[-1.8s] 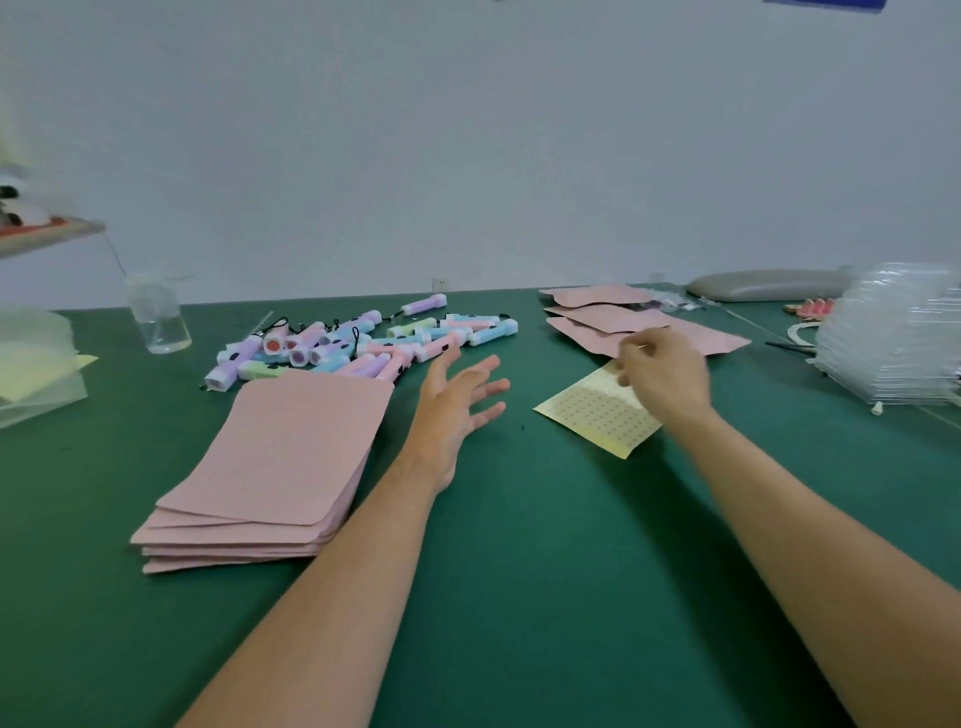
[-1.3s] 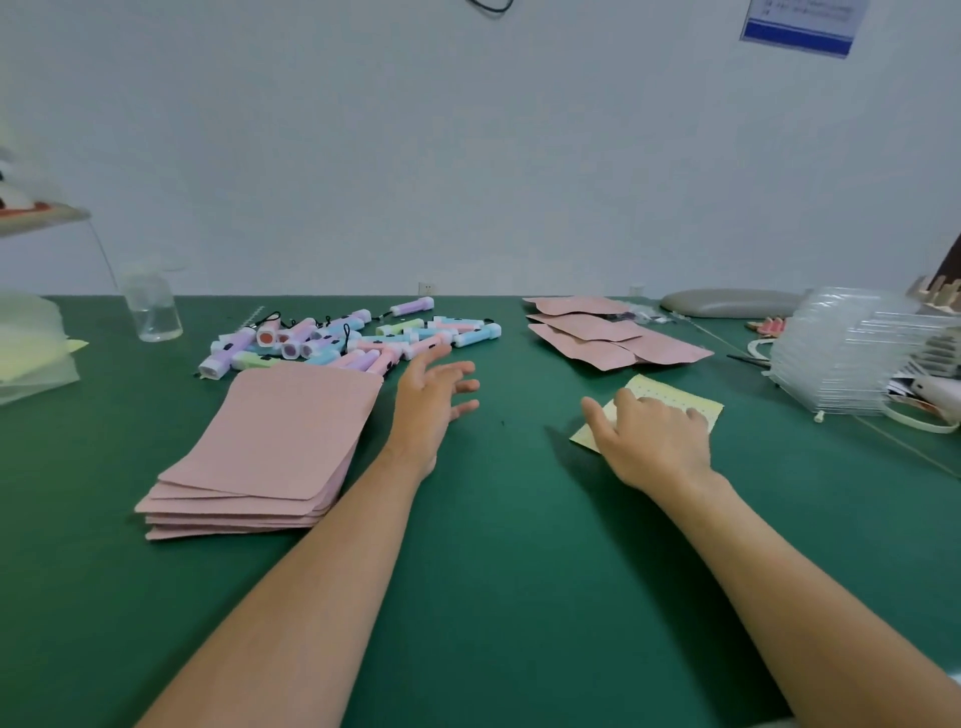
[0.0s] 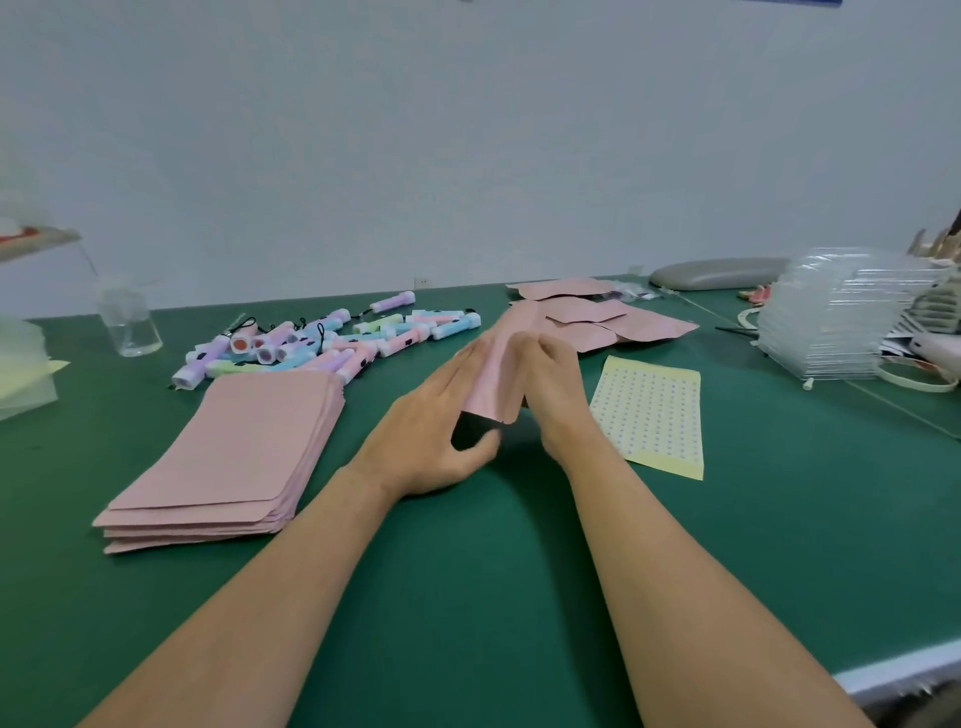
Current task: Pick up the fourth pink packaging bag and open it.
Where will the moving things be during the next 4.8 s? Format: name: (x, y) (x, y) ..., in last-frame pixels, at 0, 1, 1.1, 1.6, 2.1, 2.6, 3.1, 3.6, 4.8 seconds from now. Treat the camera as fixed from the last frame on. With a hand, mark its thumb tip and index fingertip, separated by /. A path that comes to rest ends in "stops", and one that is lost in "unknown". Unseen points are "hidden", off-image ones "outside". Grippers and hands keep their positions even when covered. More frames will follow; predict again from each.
pink packaging bag: (503, 365) (466, 395) (468, 396) (466, 404) (475, 359) (476, 364) (472, 341) (435, 330) (373, 329)
left hand: (490, 428)/(485, 338) (467, 395)/(481, 404) (464, 397)/(478, 417) (457, 414)/(470, 428) (447, 385)/(470, 384) (437, 382)/(454, 380) (441, 373)/(448, 349) (389, 381)/(414, 379) (342, 385)/(341, 360)
right hand: (518, 351)/(517, 374) (456, 364)/(465, 395) (456, 364)/(473, 399) (457, 371)/(486, 410) (471, 375)/(479, 404) (469, 379)/(476, 413) (493, 386)/(502, 405) (498, 380)/(499, 408) (381, 379)/(376, 356)

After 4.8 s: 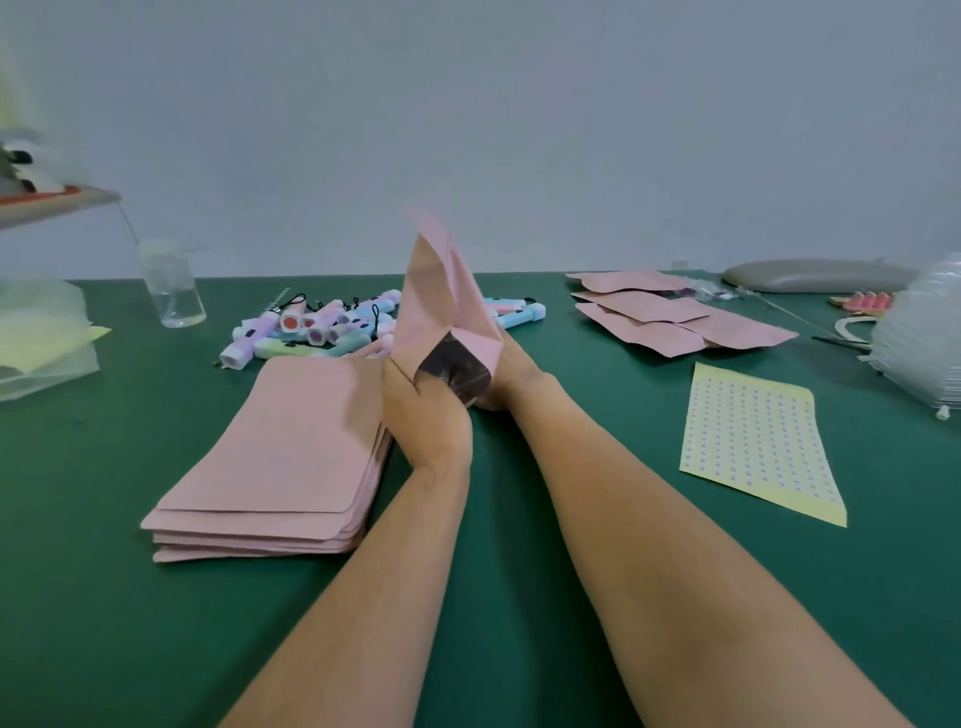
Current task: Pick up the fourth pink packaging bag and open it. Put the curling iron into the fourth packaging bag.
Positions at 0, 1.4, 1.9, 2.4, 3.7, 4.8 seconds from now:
pink packaging bag: (443, 315) (458, 322) (468, 333) (470, 334) (534, 359) (553, 371)
pink mini curling iron: hidden (545, 411) (597, 410) (561, 421) hidden hidden
left hand: (410, 377)/(409, 348) (429, 361)/(434, 341) (440, 368)/(440, 338) (441, 368)/(439, 336) (507, 354)/(511, 359) (522, 374)/(536, 362)
right hand: (445, 371)/(438, 345) (542, 406)/(547, 416) (567, 339)/(595, 289) (556, 375)/(558, 393) (540, 389)/(570, 414) (589, 397)/(583, 411)

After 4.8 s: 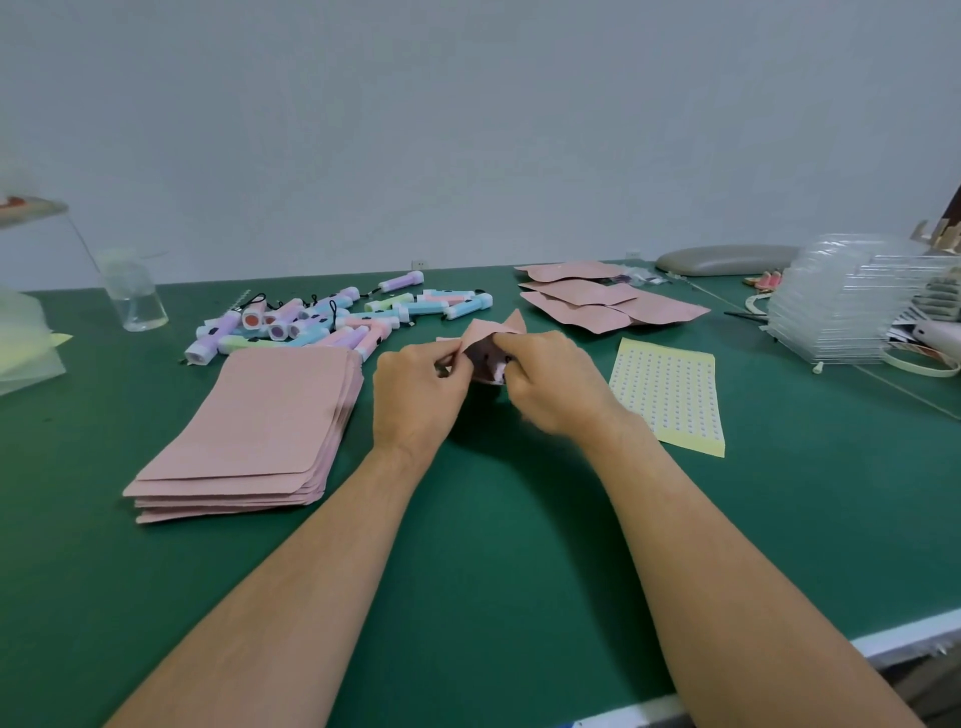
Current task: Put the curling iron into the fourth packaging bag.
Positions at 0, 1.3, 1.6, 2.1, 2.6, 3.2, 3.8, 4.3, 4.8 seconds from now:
pink packaging bag: (485, 347) (484, 344) (485, 342) (489, 344) (476, 348) (480, 350) (496, 351) (515, 363) (490, 349)
left hand: (460, 351)/(472, 341) (457, 343)/(469, 335) (447, 345)/(458, 338) (451, 340)/(452, 326) (496, 376)/(460, 326) (452, 357)/(451, 334) (469, 354)/(478, 337) (482, 371)/(498, 344) (445, 354)/(457, 331)
right hand: (516, 367)/(510, 378) (518, 349)/(485, 342) (544, 350)/(520, 320) (537, 330)/(529, 328) (518, 326)/(514, 324) (535, 323)/(504, 312) (538, 359)/(516, 302) (571, 360)/(540, 363) (522, 362)/(539, 302)

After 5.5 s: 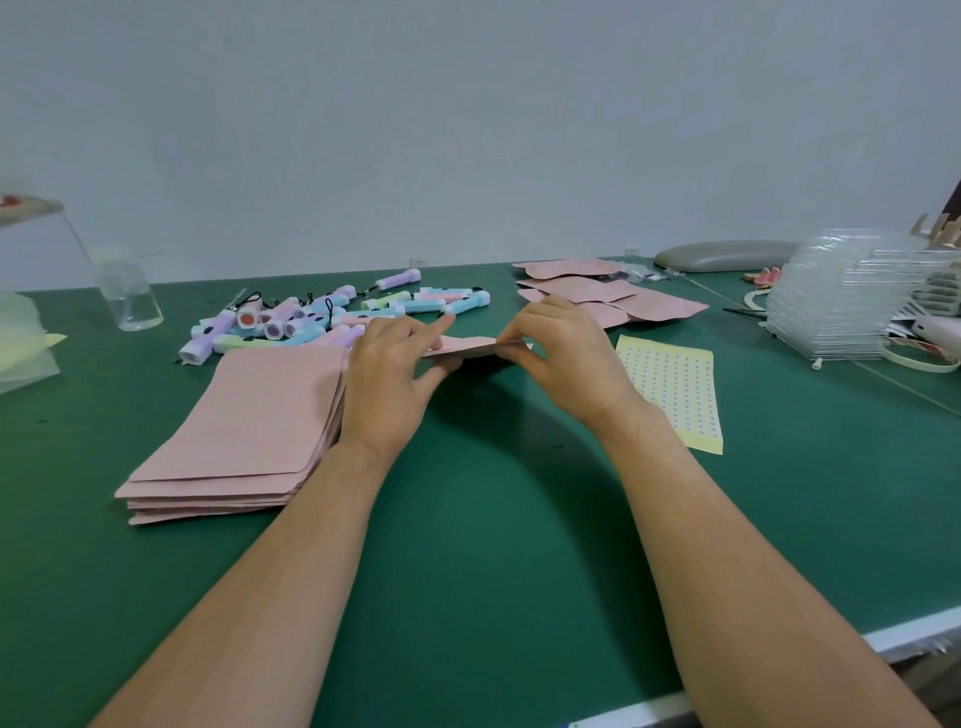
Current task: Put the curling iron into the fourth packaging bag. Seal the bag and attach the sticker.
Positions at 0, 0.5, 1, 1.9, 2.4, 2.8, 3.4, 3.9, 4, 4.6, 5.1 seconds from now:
yellow sticker sheet: (668, 390) (668, 390) (668, 390) (668, 390) (668, 390) (668, 390) (635, 389) (608, 385) (584, 388) (570, 388) (569, 388)
pink packaging bag: (471, 348) (468, 349) (472, 350) (481, 357) (484, 321) (512, 342) (489, 359) (480, 354) (479, 352) (466, 337) (467, 337)
left hand: (451, 360)/(446, 319) (432, 362)/(430, 332) (446, 360)/(433, 325) (475, 373)/(477, 358) (479, 355)/(452, 325) (487, 356)/(466, 390) (462, 348)/(449, 382) (451, 346)/(448, 370) (451, 345)/(448, 366) (439, 338)/(433, 341) (440, 338)/(427, 342)
right hand: (504, 346)/(510, 347) (511, 338)/(519, 341) (517, 342)/(520, 341) (492, 370)/(491, 361) (526, 304)/(522, 304) (576, 275)/(587, 257) (611, 347)/(643, 348) (621, 380)/(600, 360) (588, 362)/(588, 346) (566, 437)/(562, 409) (561, 434)/(558, 424)

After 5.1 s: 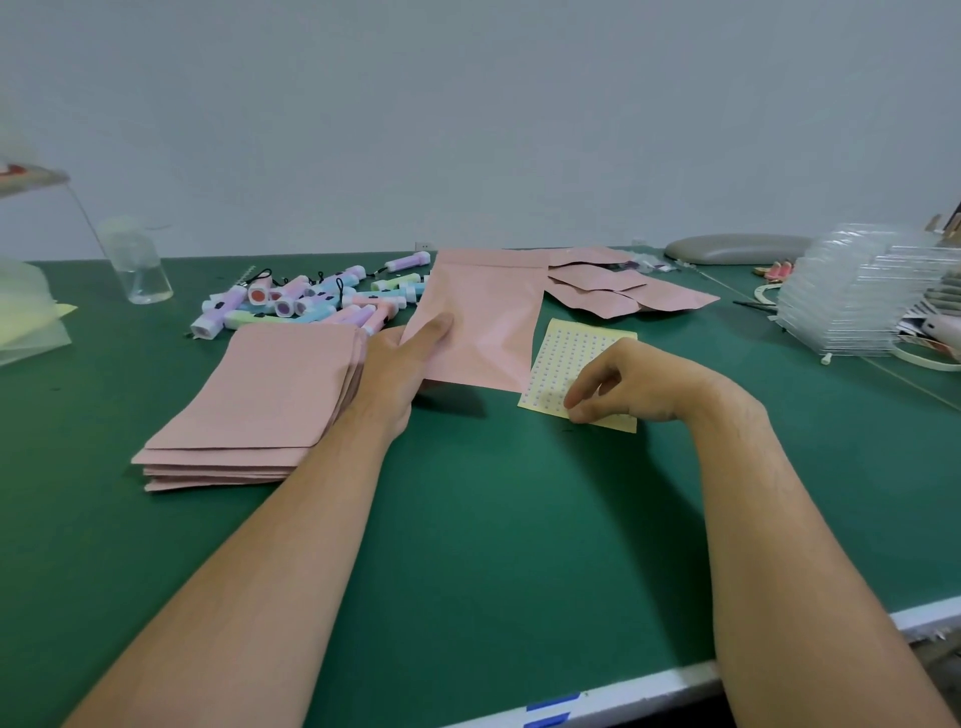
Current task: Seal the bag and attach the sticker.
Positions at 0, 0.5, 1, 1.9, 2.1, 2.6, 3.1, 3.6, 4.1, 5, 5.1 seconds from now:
yellow sticker sheet: (581, 374) (581, 374) (576, 366) (573, 364) (574, 364) (573, 364) (571, 357) (587, 330) (564, 346) (558, 358) (559, 360)
pink packaging bag: (480, 320) (486, 324) (483, 319) (482, 319) (483, 319) (481, 322) (480, 320) (454, 333) (475, 352) stops
left hand: (453, 320)/(441, 323) (455, 320)/(447, 324) (450, 318)/(435, 317) (452, 319)/(438, 320) (452, 319)/(434, 322) (454, 318)/(439, 322) (450, 318)/(436, 321) (428, 317)/(424, 315) (545, 359)/(532, 353) (528, 352)/(524, 369) (527, 351)/(526, 366)
right hand: (571, 419)/(568, 409) (569, 416)/(569, 402) (570, 404)/(562, 382) (576, 349)/(567, 347) (577, 354)/(567, 349) (583, 361)/(575, 356) (574, 358)/(570, 348) (607, 305)/(603, 300) (573, 312)/(569, 306) (563, 321)/(549, 323) (564, 321)/(550, 322)

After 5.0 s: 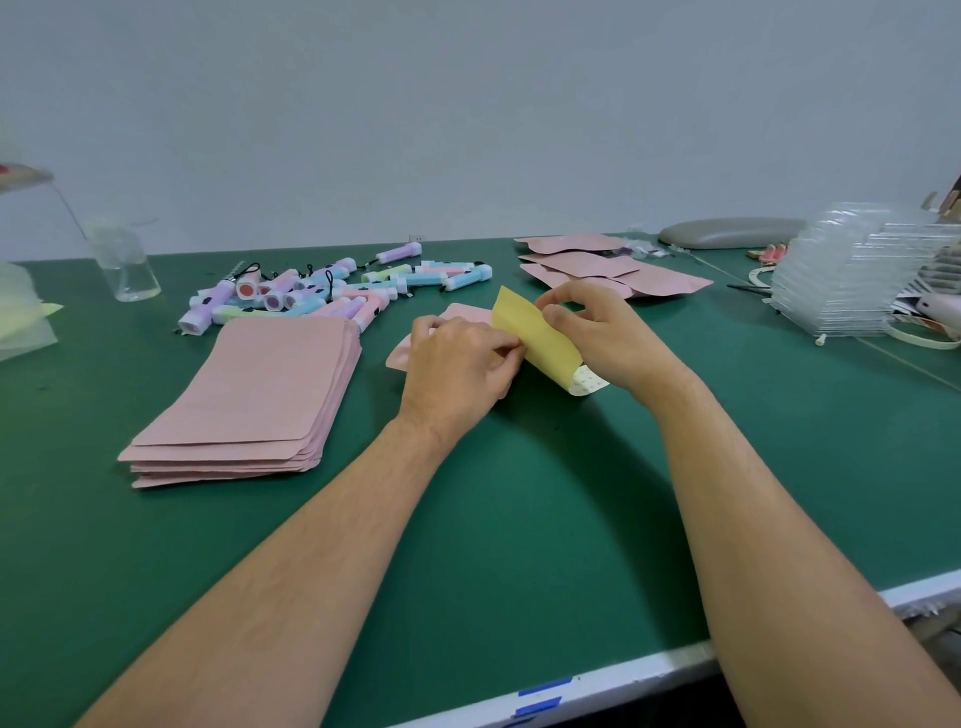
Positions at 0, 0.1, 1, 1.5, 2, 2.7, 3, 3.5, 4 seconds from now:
yellow sticker sheet: (547, 342) (548, 345) (584, 351) (627, 362) stops
pink packaging bag: (451, 330) (451, 330) (451, 330) (451, 330) (451, 330) (476, 347) (502, 313) (519, 305) (528, 293)
small round sticker: hidden hidden (433, 307) hidden hidden hidden hidden (510, 308) (503, 305)
left hand: (519, 339)/(516, 356) (518, 338)/(518, 354) (425, 308)/(427, 306) (457, 304)/(464, 310) (500, 321)/(504, 321) (476, 345)/(432, 324) (492, 345)/(450, 317) (510, 345)/(476, 305) (506, 339)/(471, 303)
right hand: (554, 307)/(539, 310) (555, 307)/(541, 309) (587, 355)/(584, 343) (538, 318)/(528, 341) (516, 318)/(511, 335) (523, 320)/(524, 333) (517, 316)/(513, 332) (518, 307)/(514, 320) (527, 290)/(540, 322)

